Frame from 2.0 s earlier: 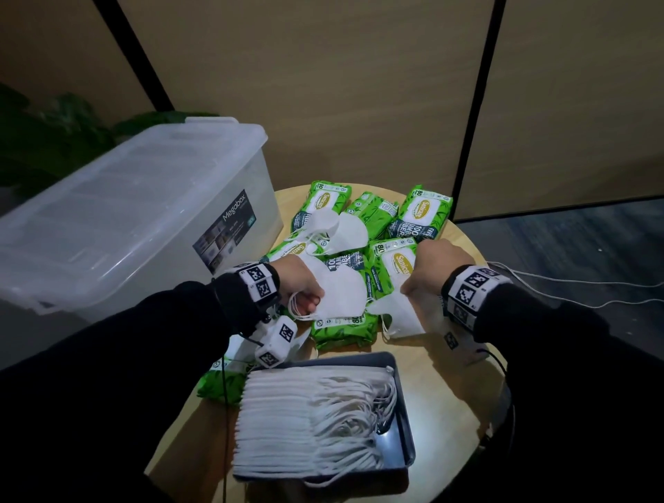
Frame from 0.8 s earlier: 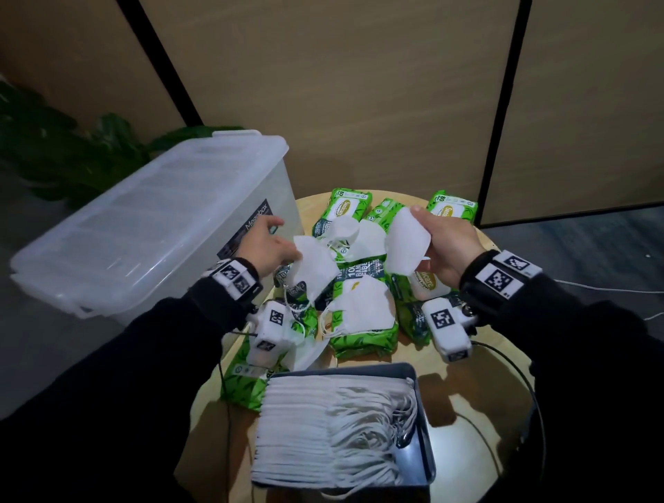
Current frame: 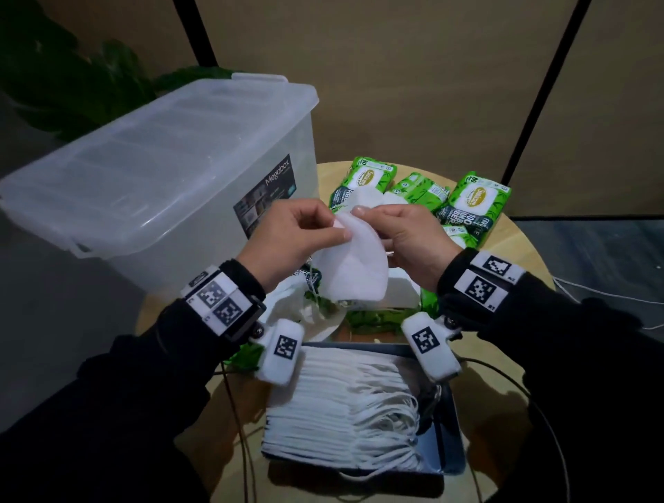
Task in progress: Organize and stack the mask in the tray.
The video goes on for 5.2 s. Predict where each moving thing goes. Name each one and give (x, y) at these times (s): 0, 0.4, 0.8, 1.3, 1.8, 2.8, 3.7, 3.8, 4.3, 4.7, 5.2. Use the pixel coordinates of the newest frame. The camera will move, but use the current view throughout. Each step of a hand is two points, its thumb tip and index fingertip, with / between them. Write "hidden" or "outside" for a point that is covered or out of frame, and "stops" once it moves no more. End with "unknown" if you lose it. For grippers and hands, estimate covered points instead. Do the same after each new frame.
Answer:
white folded face mask: (358, 261) (338, 263) (336, 263) (338, 267) (374, 258) (384, 282) (383, 290) stops
white folded face mask: (337, 261) (334, 261) (333, 262) (336, 266) (372, 257) (382, 282) hidden hidden hidden hidden hidden
white folded face mask: (392, 201) (392, 201) (392, 201) (392, 201) (392, 201) (392, 201) (388, 213) (393, 213) (391, 200) (345, 235) (342, 251)
white folded face mask: hidden hidden hidden hidden hidden hidden (288, 293) (287, 289) (302, 231) (340, 229) (338, 252)
left hand: (347, 235)/(331, 238) (338, 236)/(325, 227) (337, 235)/(336, 217) (336, 234)/(333, 223) (336, 251)/(332, 246) (336, 280)/(339, 273) (262, 286)/(260, 276) (257, 271)/(262, 268) (286, 215)/(287, 220) (320, 220)/(309, 228) (328, 234)/(320, 206)
right hand: (355, 211)/(355, 227) (356, 240)/(357, 237) (357, 237)/(356, 237) (359, 239)/(363, 240) (398, 240)/(405, 237) (407, 272)/(416, 266) (401, 222)/(419, 217) (407, 225)/(420, 219) (399, 202)/(403, 204) (358, 240)/(351, 231) (350, 240)/(342, 236)

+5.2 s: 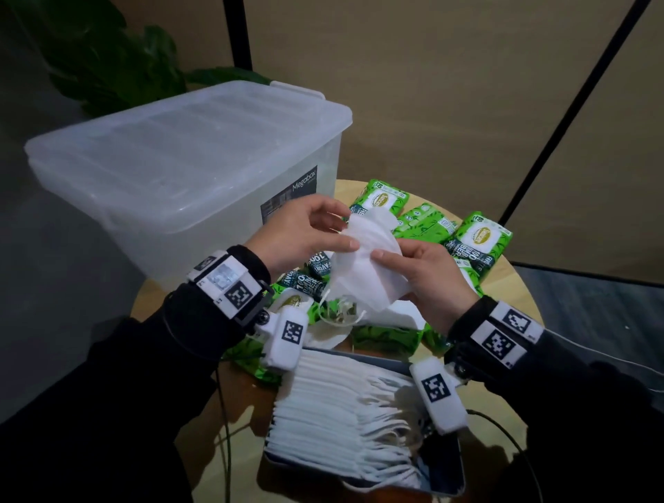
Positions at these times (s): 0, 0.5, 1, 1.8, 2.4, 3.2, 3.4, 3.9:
white folded face mask: (368, 265) (368, 267) (370, 273) (367, 275) (369, 282) (397, 294) (398, 299) (400, 301)
white folded face mask: (360, 265) (359, 267) (361, 273) (359, 275) (362, 281) (392, 296) (393, 300) (395, 302)
left hand: (356, 248)/(350, 220) (358, 244)/(349, 235) (357, 241)/(349, 238) (354, 245)/(353, 250) (360, 242)/(358, 248) (347, 284)/(347, 278) (348, 294)/(347, 283) (347, 297)/(349, 289)
right hand: (376, 256)/(366, 251) (376, 254)/(370, 262) (384, 244)/(382, 252) (384, 251)/(382, 250) (383, 250)/(381, 253) (419, 280)/(424, 284) (418, 284)/(422, 285) (420, 290)/(429, 291)

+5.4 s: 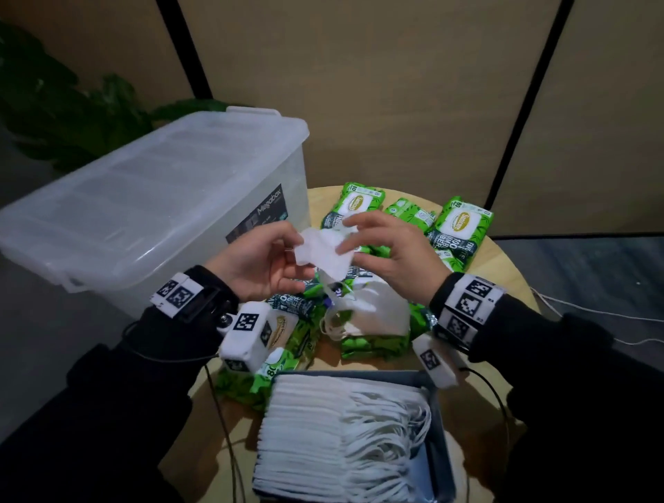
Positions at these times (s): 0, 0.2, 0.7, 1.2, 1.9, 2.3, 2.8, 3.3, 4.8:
white folded face mask: (326, 252) (366, 232) (430, 245) (371, 245) (355, 258) (349, 277) (346, 277) (348, 275) (374, 306)
white folded face mask: hidden hidden (357, 229) (309, 246) (348, 266) (342, 277) (340, 278) (342, 277) (370, 307)
left hand: (302, 246)/(319, 250) (331, 230)/(327, 240) (354, 231)/(354, 231) (302, 241)/(304, 234) (353, 282)/(349, 269) (334, 252)/(334, 248) (331, 258)/(326, 235) (330, 258)/(327, 238) (343, 295)/(349, 288)
right hand: (349, 255)/(338, 238) (385, 221)/(388, 226) (435, 223)/(445, 228) (378, 233)/(384, 233) (355, 247)/(351, 250) (348, 273)/(350, 256) (348, 261)/(355, 263) (354, 254)/(361, 258) (392, 301)/(405, 306)

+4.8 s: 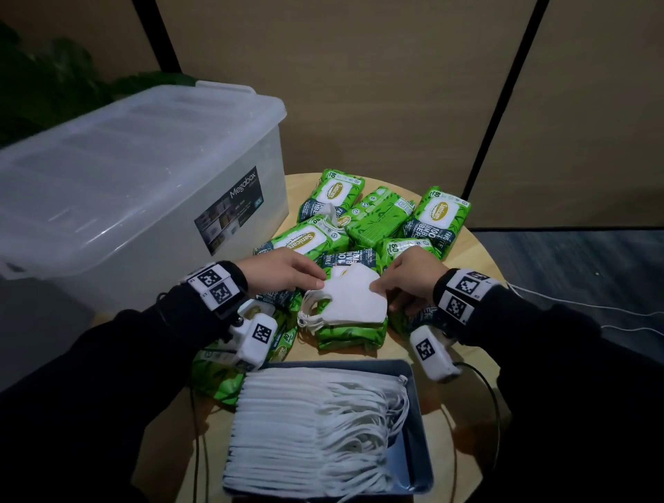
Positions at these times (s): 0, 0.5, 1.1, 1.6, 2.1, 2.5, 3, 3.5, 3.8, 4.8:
white folded face mask: (329, 214) (335, 205) (337, 217) (354, 225) (386, 230) (369, 244) (365, 287) (363, 290) hidden hidden
stack of white face masks: hidden hidden hidden hidden hidden hidden (361, 294) (360, 294) (355, 294) (359, 259)
left hand: (322, 283)/(328, 276) (318, 205)/(345, 198) (323, 198)/(323, 198) (340, 241)/(335, 237) (365, 259)/(359, 247) (339, 256)/(334, 257) (328, 283)/(322, 283) (344, 288)/(328, 281) (345, 303)/(334, 271) (345, 267)/(345, 239)
right hand: (371, 290)/(385, 294) (376, 283)/(385, 282) (362, 230)/(377, 223) (376, 220)/(382, 215) (396, 233)/(411, 225) (395, 265)/(399, 262) (390, 303)/(398, 311) (386, 290)/(396, 298) (370, 287)/(388, 284) (362, 255)/(357, 234)

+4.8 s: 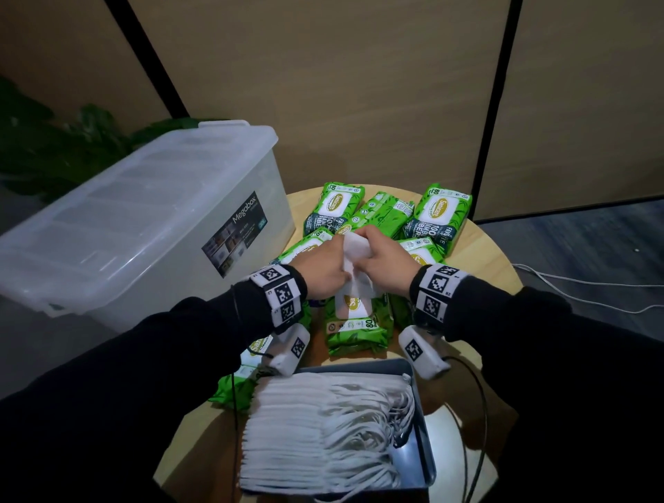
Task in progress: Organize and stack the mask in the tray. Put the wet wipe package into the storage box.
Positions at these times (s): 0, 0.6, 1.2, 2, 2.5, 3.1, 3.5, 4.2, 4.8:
stack of white face masks: (356, 264) (366, 263) (414, 374) (405, 394) (403, 409) (463, 388) (460, 378) stops
translucent storage box lid: (137, 209) (137, 209) (137, 209) (137, 209) (137, 209) (137, 209) (137, 209) (137, 209) (127, 199)
left hand: (345, 274)/(344, 247) (346, 259)/(336, 259) (398, 399)/(396, 404) (391, 431)/(397, 423) (278, 410)/(264, 392) (305, 402)/(322, 353) (272, 364)/(283, 333) (117, 266)/(141, 219) (45, 259)/(51, 285)
right hand: (359, 261)/(353, 241) (350, 243)/(368, 241) (409, 361)/(411, 333) (388, 444)/(399, 394) (390, 427)/(397, 397) (453, 377)/(462, 386) (377, 337)/(389, 310) (144, 235)/(182, 251) (180, 216)/(187, 227)

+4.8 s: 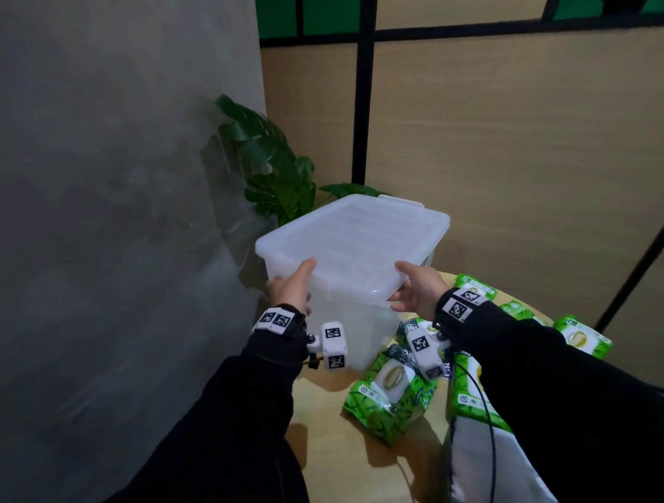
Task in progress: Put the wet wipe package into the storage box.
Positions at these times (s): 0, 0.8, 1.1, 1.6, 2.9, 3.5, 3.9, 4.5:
translucent storage box lid: (353, 239) (341, 245) (337, 245) (336, 249) (342, 251) (336, 259) (345, 247) (462, 232)
left hand: (315, 261)/(294, 276) (293, 273)/(259, 268) (310, 272)/(286, 238) (349, 259)/(337, 250) (385, 299)/(390, 285) (257, 267)/(240, 268) (269, 243)/(250, 248) (478, 197)/(452, 198)
right hand: (395, 266)/(390, 274) (360, 286)/(360, 300) (458, 222)/(463, 228) (426, 221)/(431, 227) (396, 293)/(397, 300) (435, 297)/(432, 303) (425, 281)/(414, 294) (431, 308)/(426, 308)

